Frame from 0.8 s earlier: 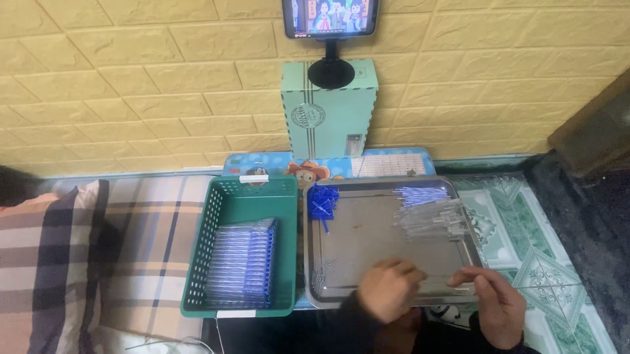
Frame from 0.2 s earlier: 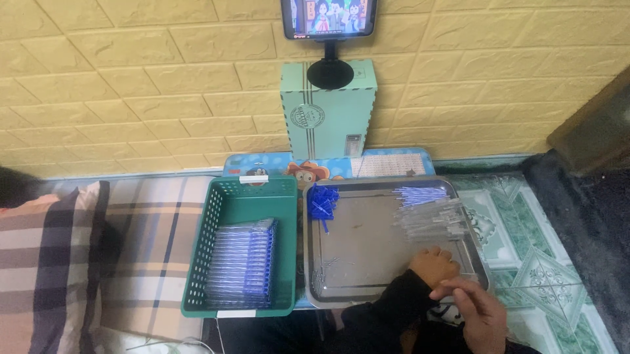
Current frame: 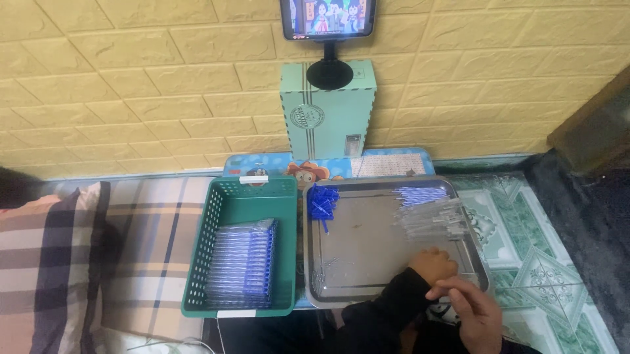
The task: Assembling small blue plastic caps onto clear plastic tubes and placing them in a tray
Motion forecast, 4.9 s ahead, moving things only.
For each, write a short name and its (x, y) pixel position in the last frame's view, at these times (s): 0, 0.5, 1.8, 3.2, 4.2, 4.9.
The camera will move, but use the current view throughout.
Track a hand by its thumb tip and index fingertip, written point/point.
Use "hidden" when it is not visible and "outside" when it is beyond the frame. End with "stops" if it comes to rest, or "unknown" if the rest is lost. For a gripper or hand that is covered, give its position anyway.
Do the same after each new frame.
clear plastic pen tube: hidden (423, 241) (324, 258) stops
left hand: (449, 272)/(445, 270) (396, 276)/(412, 240) (322, 266)/(328, 256) stops
right hand: (452, 292)/(439, 285) (442, 295)/(430, 287) (338, 298)/(334, 295) (326, 292)/(323, 272) (329, 292)/(330, 285) (331, 288)/(330, 283)

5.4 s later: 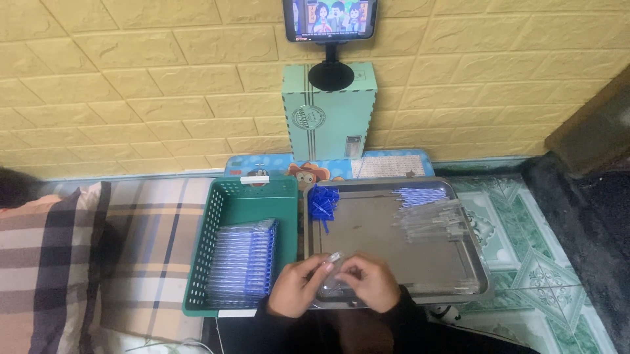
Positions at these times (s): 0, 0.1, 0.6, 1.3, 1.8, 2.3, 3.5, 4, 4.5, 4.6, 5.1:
tiny metal spring: (335, 276) (341, 270) (344, 255) (350, 259) (347, 258) hidden hidden hidden hidden hidden hidden
right hand: (340, 278)/(342, 275) (345, 274)/(347, 269) (359, 256)/(347, 247) (361, 255)/(347, 240) (353, 255)/(346, 243) (350, 257)/(337, 237) (428, 198)/(423, 193) (426, 198)/(421, 195) (425, 192)/(423, 193) (423, 191)/(422, 191) (384, 248)/(383, 247)

